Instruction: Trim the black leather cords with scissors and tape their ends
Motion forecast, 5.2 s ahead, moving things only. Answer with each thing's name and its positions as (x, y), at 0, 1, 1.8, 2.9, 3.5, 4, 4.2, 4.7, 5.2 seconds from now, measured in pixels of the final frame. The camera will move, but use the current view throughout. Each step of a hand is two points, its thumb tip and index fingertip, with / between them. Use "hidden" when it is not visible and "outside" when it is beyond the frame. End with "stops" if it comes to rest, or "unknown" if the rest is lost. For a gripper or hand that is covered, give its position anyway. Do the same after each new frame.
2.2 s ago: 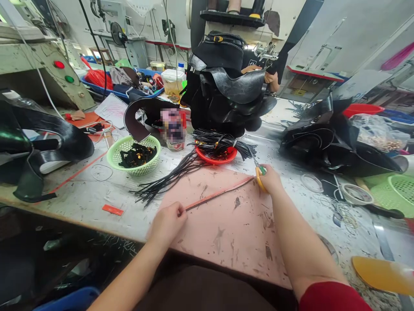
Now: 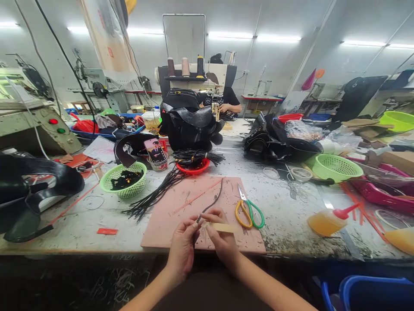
scissors with yellow and green handles: (246, 208) (246, 208) (246, 208) (246, 208) (246, 208) (246, 208) (246, 208) (246, 208) (244, 216)
roll of beige masking tape: (222, 228) (228, 231) (228, 228) (227, 228) (225, 229) (230, 228) (253, 222) (280, 203) (279, 205)
black leather cord: (208, 207) (205, 206) (207, 207) (215, 209) (219, 216) (224, 220) (224, 221) (200, 200) (192, 205)
left hand: (199, 223)/(194, 227) (196, 223)/(193, 227) (200, 229)/(201, 228) (204, 227)/(202, 233) (207, 233)/(205, 240) (206, 232)/(206, 243) (206, 232)/(202, 242) (197, 229)/(196, 236) (189, 227)/(188, 233)
right hand: (207, 225)/(201, 215) (203, 227)/(207, 227) (202, 224)/(208, 225) (203, 226)/(207, 228) (205, 231)/(206, 233) (206, 230)/(205, 234) (232, 211)/(227, 213) (266, 208)/(271, 206) (245, 224)/(244, 204)

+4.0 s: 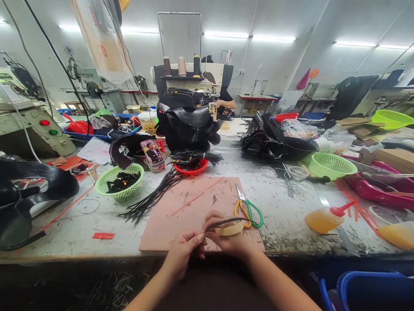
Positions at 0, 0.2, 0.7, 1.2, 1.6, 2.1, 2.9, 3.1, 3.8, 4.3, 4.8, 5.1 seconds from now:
scissors with yellow and green handles: (244, 207) (244, 207) (244, 207) (240, 218) (187, 259) (151, 260) (99, 245) (93, 247) (143, 228) (232, 172) (221, 172) (220, 172)
roll of beige masking tape: (229, 229) (252, 222) (278, 202) stops
black leather cord: (223, 222) (224, 222) (198, 202) (191, 207) (181, 206) (170, 207) (123, 222) (115, 228) (159, 234) (191, 204) (194, 200) (194, 201)
left hand: (206, 234)/(206, 245) (205, 235)/(202, 244) (197, 231)/(195, 238) (188, 230)/(188, 236) (176, 228)/(178, 236) (160, 229)/(161, 237) (116, 226)/(118, 231) (117, 227)/(119, 233) (165, 237)/(160, 232) (156, 235)/(155, 239) (166, 219)/(167, 222) (166, 220)/(167, 222)
right hand: (205, 232)/(205, 237) (231, 212)/(226, 214) (264, 208)/(270, 206) (245, 225)/(243, 204) (209, 275)/(203, 254) (190, 268)/(185, 251) (133, 247)/(147, 244) (132, 245)/(148, 243) (166, 234)/(164, 215) (231, 177)/(235, 167) (227, 177)/(225, 169) (227, 177)/(225, 170)

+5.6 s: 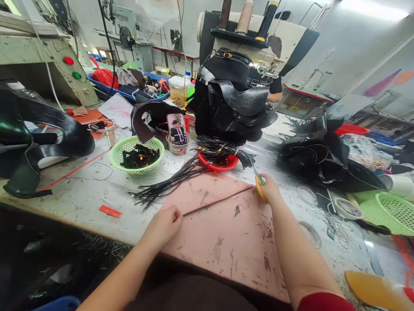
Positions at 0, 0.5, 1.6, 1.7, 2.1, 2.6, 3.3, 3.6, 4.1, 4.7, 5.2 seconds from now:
scissors with yellow and green handles: (258, 182) (259, 184) (275, 255) stops
roll of beige masking tape: (310, 234) (310, 234) (299, 218) (305, 220) (263, 240) (256, 262) (267, 274) (265, 274) (266, 272) (270, 279) (273, 283)
black leather cord: (217, 200) (218, 200) (237, 199) (237, 198) (249, 213) (245, 211) (235, 228) (234, 229) (235, 227) (239, 228) (254, 247)
left hand: (179, 217)/(180, 221) (180, 215)/(181, 218) (232, 229)/(225, 224) (231, 231)/(223, 226) (243, 250)/(235, 246) (234, 249)/(231, 245) (235, 254)/(230, 252) (235, 257)/(230, 254) (233, 255)/(231, 255) (239, 264)/(232, 266) (241, 272)/(230, 265)
right hand: (257, 186)/(257, 176) (258, 186)/(258, 176) (291, 218)/(289, 216) (291, 220)/(292, 219) (254, 243)/(251, 236) (233, 251)/(225, 246) (242, 261)/(246, 248) (238, 260)/(245, 249) (235, 257)/(239, 248) (236, 259)/(234, 255) (237, 265)/(233, 260)

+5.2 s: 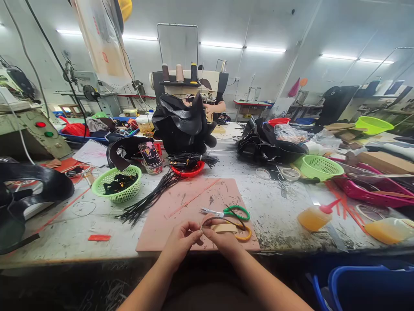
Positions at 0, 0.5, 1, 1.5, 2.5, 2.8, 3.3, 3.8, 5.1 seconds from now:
scissors with yellow and green handles: (232, 218) (232, 218) (232, 218) (232, 218) (228, 227) (217, 252) (205, 254) (205, 249) (238, 205)
roll of beige masking tape: (224, 228) (225, 226) (223, 225) (226, 232) (268, 215) stops
black leather cord: (219, 218) (221, 217) (219, 214) (222, 225) (190, 201) (187, 202) (185, 206) (187, 205) (144, 201)
left hand: (204, 230)/(200, 233) (203, 227)/(201, 231) (205, 229)/(204, 234) (205, 234)/(203, 242) (183, 223)/(184, 227) (180, 223)/(180, 227) (175, 226)/(175, 232) (168, 225)/(168, 230) (132, 209)/(136, 216)
right hand: (202, 228)/(203, 229) (202, 226)/(205, 227) (202, 226)/(204, 226) (203, 232)/(201, 237) (239, 235)/(228, 218) (213, 260)/(206, 244) (200, 262)/(192, 252) (199, 253)/(192, 243) (237, 205)/(240, 198)

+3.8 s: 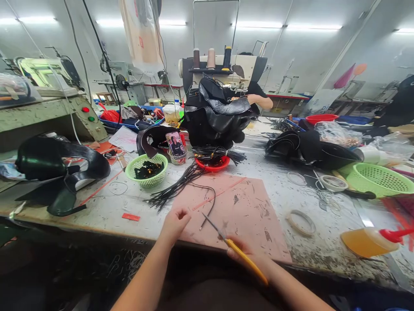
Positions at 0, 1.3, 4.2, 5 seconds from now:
scissors with yellow and green handles: (233, 246) (265, 205) (266, 201) (266, 201)
black leather cord: (213, 198) (172, 187) hidden hidden
black leather cord: hidden hidden (197, 248) (219, 194)
left hand: (194, 215)/(193, 219) (160, 193)/(163, 200) unknown
right hand: (227, 249)/(217, 236) (265, 205)/(267, 198) (210, 234)/(211, 241) (250, 175)/(249, 178)

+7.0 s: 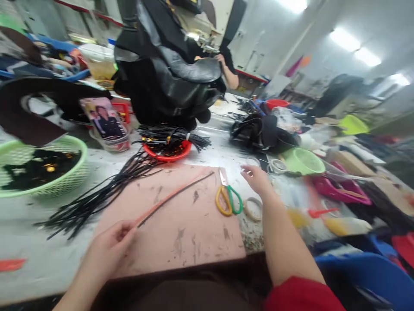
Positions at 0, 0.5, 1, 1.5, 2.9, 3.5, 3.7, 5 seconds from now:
roll of beige masking tape: (253, 209) (247, 203) (215, 217) (222, 213) (230, 220) (212, 227) (212, 225) (214, 229)
black leather cord: (173, 195) (185, 200) (198, 228) (186, 227) (187, 237) (196, 243) (196, 243) (208, 256)
left hand: (141, 227)/(138, 230) (167, 221)/(164, 223) (192, 248)/(189, 252) (174, 246)/(172, 231) (179, 250)/(176, 239) (187, 262)/(184, 260) (187, 263)/(185, 263) (199, 290)/(188, 282)
right hand: (243, 173)/(240, 169) (247, 195)/(255, 203) (206, 244)/(205, 248) (206, 231)/(204, 228) (210, 246)/(211, 236) (195, 270)/(203, 249) (194, 266)/(202, 248) (197, 285)/(200, 264)

